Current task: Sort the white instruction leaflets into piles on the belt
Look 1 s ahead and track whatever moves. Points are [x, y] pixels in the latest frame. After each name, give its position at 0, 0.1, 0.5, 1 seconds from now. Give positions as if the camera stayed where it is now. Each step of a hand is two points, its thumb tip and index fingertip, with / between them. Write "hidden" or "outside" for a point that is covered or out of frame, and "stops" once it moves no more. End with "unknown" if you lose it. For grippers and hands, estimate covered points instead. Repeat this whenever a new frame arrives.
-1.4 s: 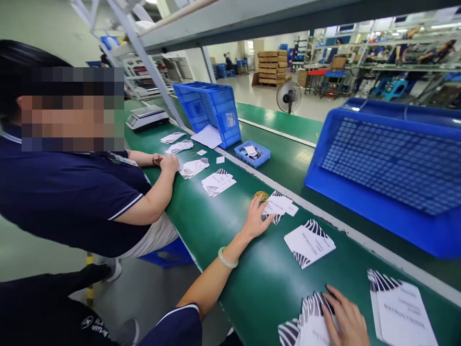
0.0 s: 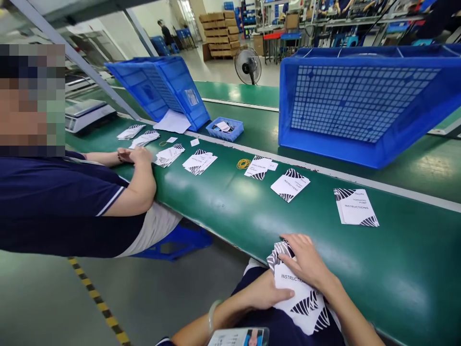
stack of white zebra-patterned instruction leaflets: [298, 290] [297, 283] [304, 236] [309, 237]
left hand: [294, 297]/[300, 276] [293, 292]/[302, 275] [289, 236]/[291, 235] [289, 233]/[289, 230]
right hand: [282, 253]/[280, 238] [287, 255]/[285, 238] [317, 239]/[314, 238] [323, 244]/[322, 240]

